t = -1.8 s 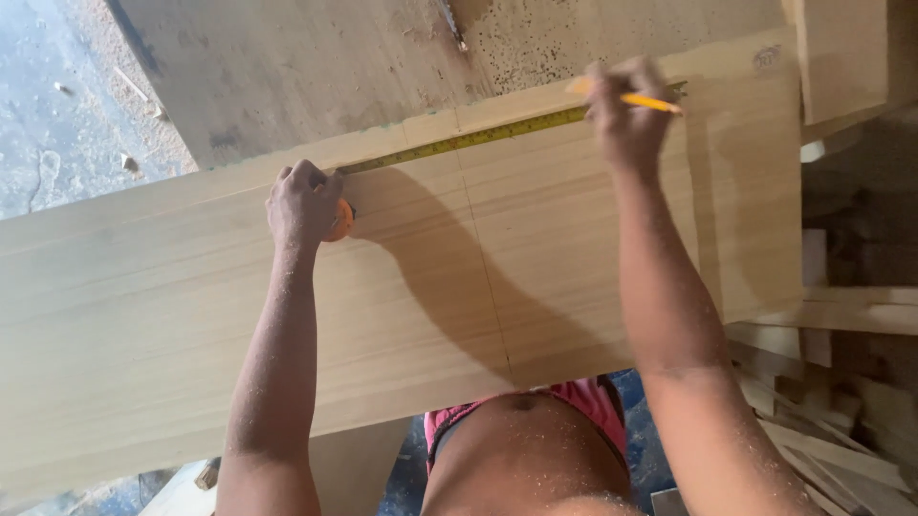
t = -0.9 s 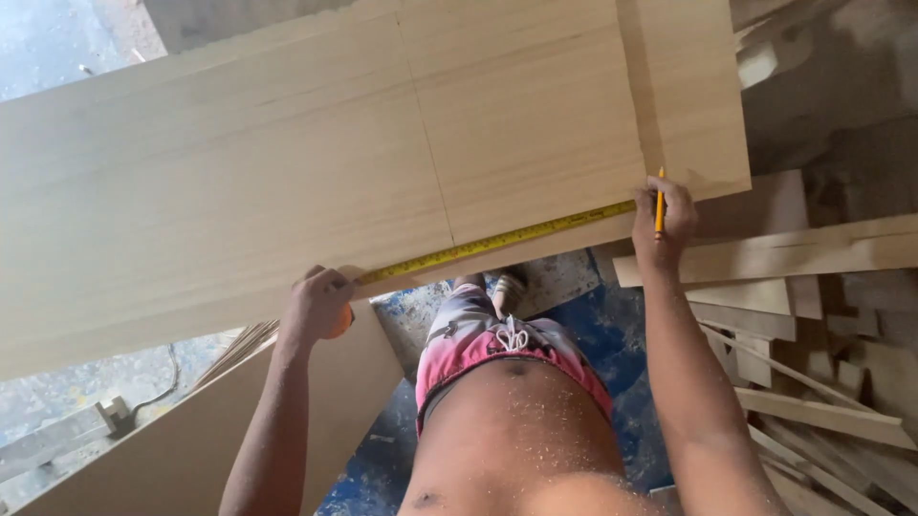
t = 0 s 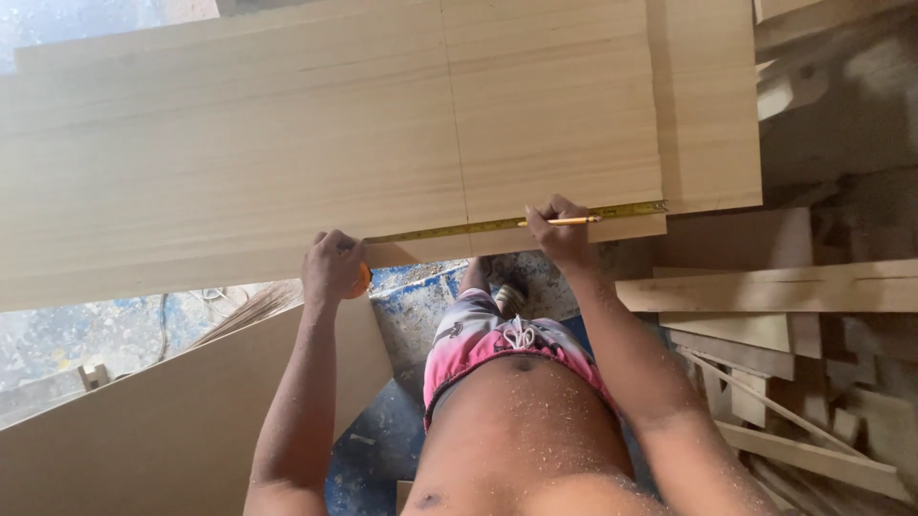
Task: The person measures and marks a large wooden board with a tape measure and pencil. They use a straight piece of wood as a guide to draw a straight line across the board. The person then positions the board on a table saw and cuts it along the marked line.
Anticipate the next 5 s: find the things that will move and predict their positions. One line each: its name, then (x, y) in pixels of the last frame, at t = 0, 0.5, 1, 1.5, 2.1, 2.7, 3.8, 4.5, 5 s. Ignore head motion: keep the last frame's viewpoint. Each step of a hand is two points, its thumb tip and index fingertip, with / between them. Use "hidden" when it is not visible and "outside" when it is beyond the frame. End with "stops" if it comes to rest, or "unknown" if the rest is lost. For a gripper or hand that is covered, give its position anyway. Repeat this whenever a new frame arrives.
orange tape measure: (359, 280) (358, 277) (358, 277) (360, 279) (500, 213) outside outside hidden hidden
yellow pencil: (562, 221) (555, 229) (555, 228) (554, 232) (653, 194) hidden hidden (512, 274) (505, 268)
flat straight wooden plank: hidden hidden hidden hidden hidden hidden (568, 74) (488, 134) (486, 119)
left hand: (367, 244)/(356, 247) (369, 244)/(357, 246) (369, 244)/(357, 246) (370, 242)/(355, 247) (491, 181)/(498, 150) (608, 126)/(572, 104) (471, 132)/(451, 94) (487, 101)/(463, 36) (478, 89)/(457, 34)
right hand: (528, 209)/(541, 224) (530, 213)/(542, 231) (529, 213)/(543, 231) (527, 217)/(540, 233) (633, 183)/(640, 172) outside (599, 248)/(641, 195) (486, 293)/(537, 248) (479, 286)/(527, 246)

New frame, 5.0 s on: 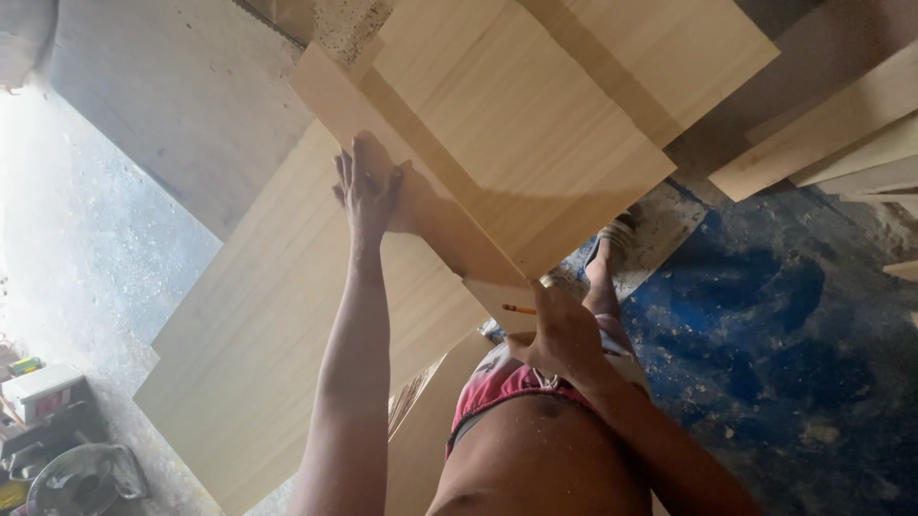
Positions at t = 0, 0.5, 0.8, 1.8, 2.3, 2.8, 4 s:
yellow pencil: (522, 310) (521, 311) (521, 311) (562, 304) (565, 304) (623, 273) (592, 308)
left hand: (401, 167)/(354, 138) (397, 166)/(353, 137) (396, 165)/(353, 136) (416, 176)/(354, 134) (415, 177)/(352, 140) (414, 180)/(350, 139) (363, 175)/(323, 163)
right hand: (511, 338)/(528, 279) (512, 337)/(527, 280) (507, 338)/(526, 283) (546, 307)/(549, 312) (550, 308)/(560, 319) (618, 256)/(593, 263) (570, 312)/(583, 305)

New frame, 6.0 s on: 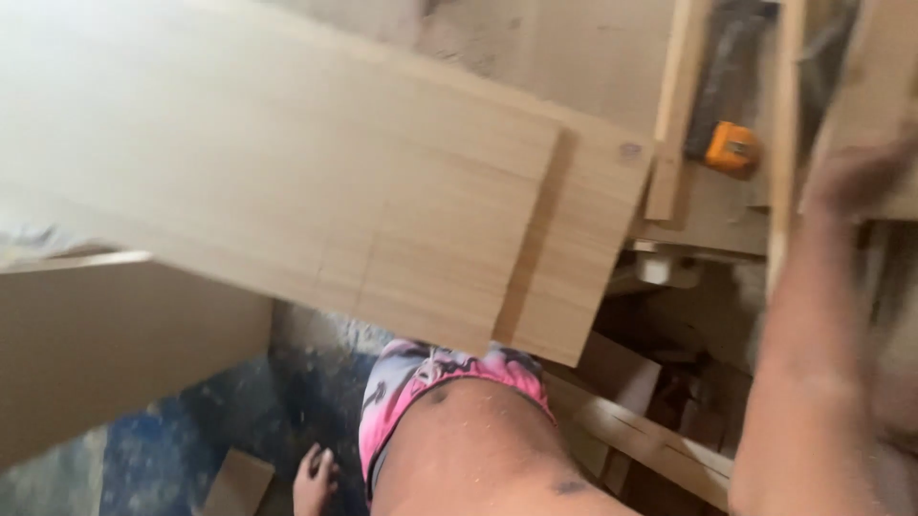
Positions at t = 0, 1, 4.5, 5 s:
large plain plywood board: (273, 172) (273, 172) outside (278, 263)
left hand: (330, 446)/(320, 435) (297, 385)/(288, 382) unknown
right hand: (881, 146)/(912, 135) (521, 297)/(529, 279) outside outside

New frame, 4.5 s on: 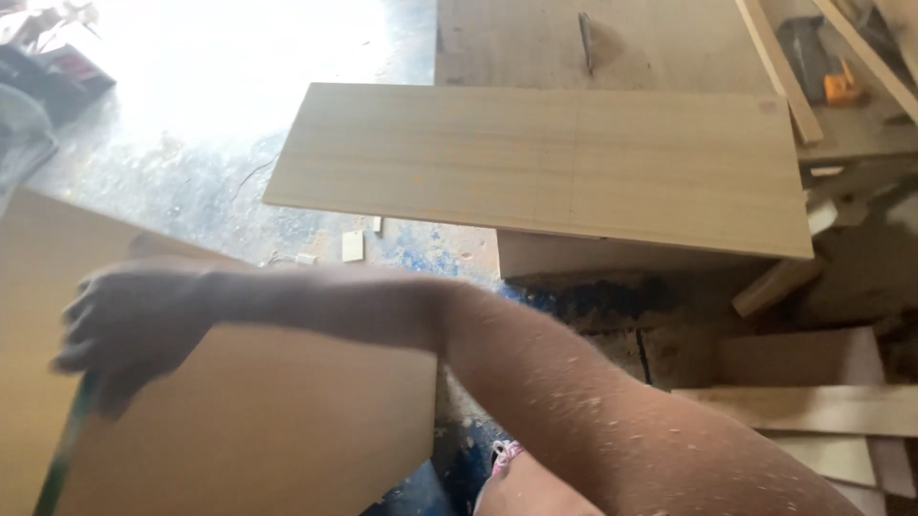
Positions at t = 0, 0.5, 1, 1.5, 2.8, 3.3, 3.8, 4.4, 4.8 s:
large plain plywood board: (229, 394) (585, 179) stops
large plywood board with stamp: (538, 161) (538, 161) (538, 161) (557, 138) (513, 137) (578, 83) (684, 5) outside outside
claw hammer: (806, 54) (806, 54) (806, 54) (806, 54) (806, 54) (822, 20) outside outside (893, 104)
right hand: (104, 425)/(63, 367) (176, 404)/(126, 379) (730, 260)/(746, 273) (796, 215)/(802, 228) (790, 150)/(795, 174) (817, 59)/(826, 22) outside outside (873, 88)/(877, 86)

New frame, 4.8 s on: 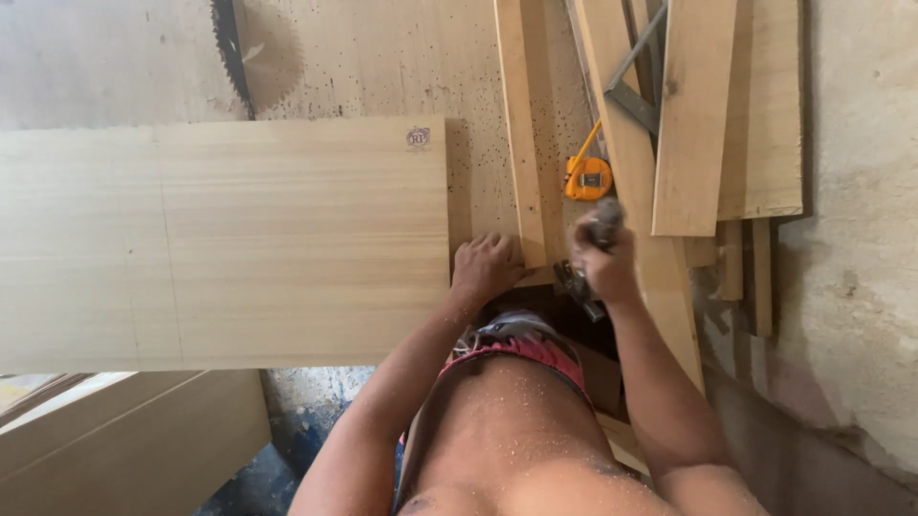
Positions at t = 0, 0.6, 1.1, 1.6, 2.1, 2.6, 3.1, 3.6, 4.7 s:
claw hammer: (594, 258) (543, 241) (559, 235) (561, 245) (545, 150) (575, 213) (639, 166) (805, 326) (862, 172)
narrow wooden strip: (519, 129) (519, 129) (519, 129) (519, 129) (517, 109) (523, 94) (547, 62) (533, 134) (745, 127)
left hand: (523, 275)/(505, 252) (528, 272)/(514, 252) (526, 272)/(512, 258) (539, 273)/(515, 251) (543, 256)/(528, 254) (548, 252)/(536, 257) (609, 222)/(573, 220) (536, 356)/(509, 347) (567, 287)/(551, 292)
right hand: (574, 234)/(575, 239) (518, 236)/(532, 246) (530, 233)/(546, 241) (534, 242)/(555, 257) (529, 132)/(536, 158) (555, 198)/(562, 214) (628, 121)/(636, 148) (881, 323)/(865, 339) outside

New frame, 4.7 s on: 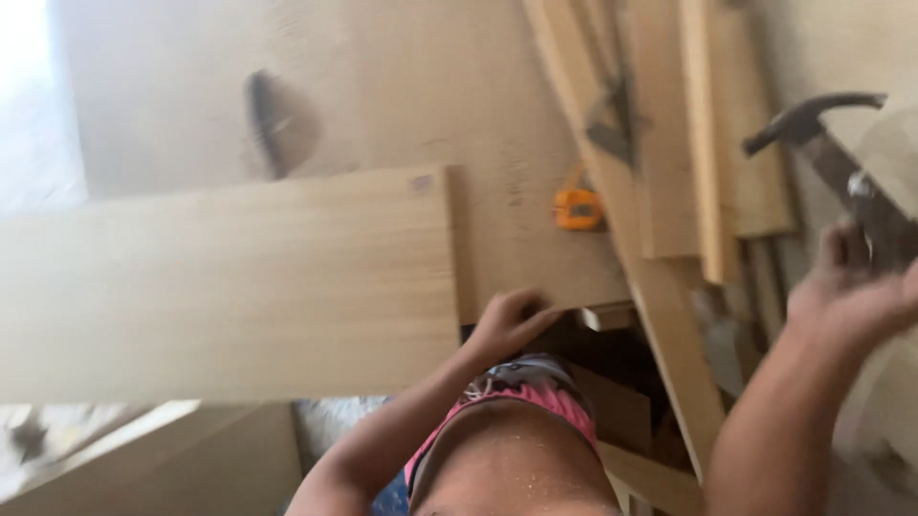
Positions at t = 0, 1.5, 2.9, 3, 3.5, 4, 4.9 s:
large plywood board with stamp: (215, 294) (136, 326) (248, 323) (248, 325) (297, 320) stops
long wooden beam: (631, 236) (631, 236) (647, 255) (649, 254) (623, 249) (766, 309) (804, 278)
left hand: (560, 312)/(548, 319) (265, 394)/(238, 373) (300, 414)/(321, 430) (309, 390)/(328, 403) (568, 234)/(557, 205) (731, 280)/(716, 228) (596, 144)/(570, 152)
right hand: outside/(910, 225) (446, 324)/(461, 301) (674, 364)/(688, 352) (673, 368)/(685, 364) (641, 413)/(646, 404) (762, 474)/(777, 490) (818, 416)/(874, 403)

